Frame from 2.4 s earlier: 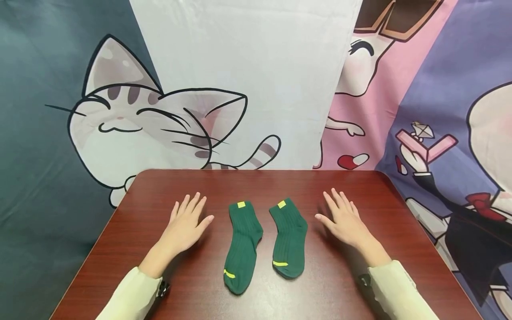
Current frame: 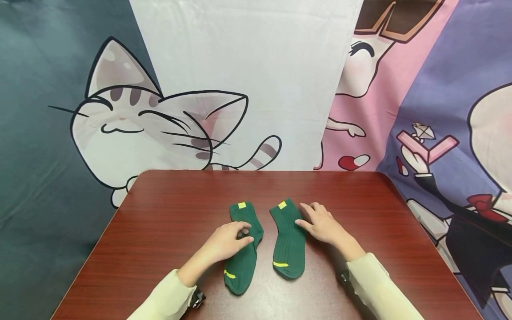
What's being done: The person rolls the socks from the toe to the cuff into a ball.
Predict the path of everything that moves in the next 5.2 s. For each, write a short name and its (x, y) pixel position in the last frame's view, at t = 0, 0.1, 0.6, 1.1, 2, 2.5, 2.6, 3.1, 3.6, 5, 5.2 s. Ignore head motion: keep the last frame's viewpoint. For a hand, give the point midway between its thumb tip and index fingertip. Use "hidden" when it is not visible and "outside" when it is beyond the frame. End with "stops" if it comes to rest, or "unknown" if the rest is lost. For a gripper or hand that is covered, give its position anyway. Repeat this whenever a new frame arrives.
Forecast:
green sock with yellow tag: (290, 239) (290, 239) (290, 239) (290, 239) (291, 243) (291, 241) (291, 241) (287, 237) (282, 233) (259, 236) (256, 237)
left hand: (250, 234) (253, 235) (263, 241) (271, 248) (276, 264) (272, 264) (272, 263) (265, 258) (263, 258) (237, 262) (234, 263)
right hand: (299, 214) (298, 214) (296, 213) (294, 214) (294, 218) (296, 216) (296, 215) (294, 209) (290, 204) (267, 207) (265, 207)

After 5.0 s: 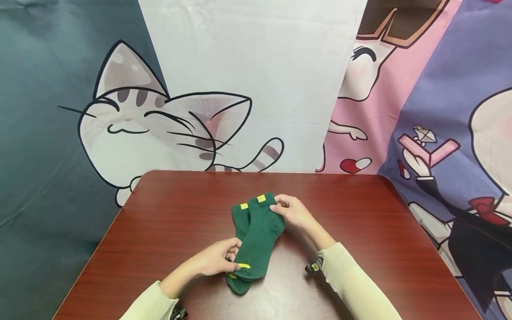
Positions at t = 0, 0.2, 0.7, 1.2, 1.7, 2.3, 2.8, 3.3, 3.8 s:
green sock with yellow tag: (261, 236) (258, 237) (253, 237) (250, 237) (247, 240) stops
left hand: (239, 262) (237, 262) (232, 263) (230, 264) (227, 268) (227, 263) (234, 272) (229, 287) (230, 287)
right hand: (270, 208) (267, 208) (262, 208) (257, 210) (252, 213) (250, 216) (252, 218) (249, 244) (243, 270)

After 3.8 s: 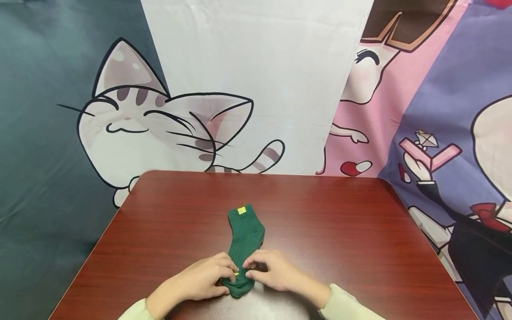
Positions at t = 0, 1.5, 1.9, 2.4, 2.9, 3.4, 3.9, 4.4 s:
left hand: (230, 291) (237, 285) (237, 284) (239, 283) (240, 291) (240, 287) (239, 285) (242, 283)
right hand: (244, 274) (251, 283) (255, 282) (254, 282) (252, 285) (251, 288) (252, 282) (253, 278)

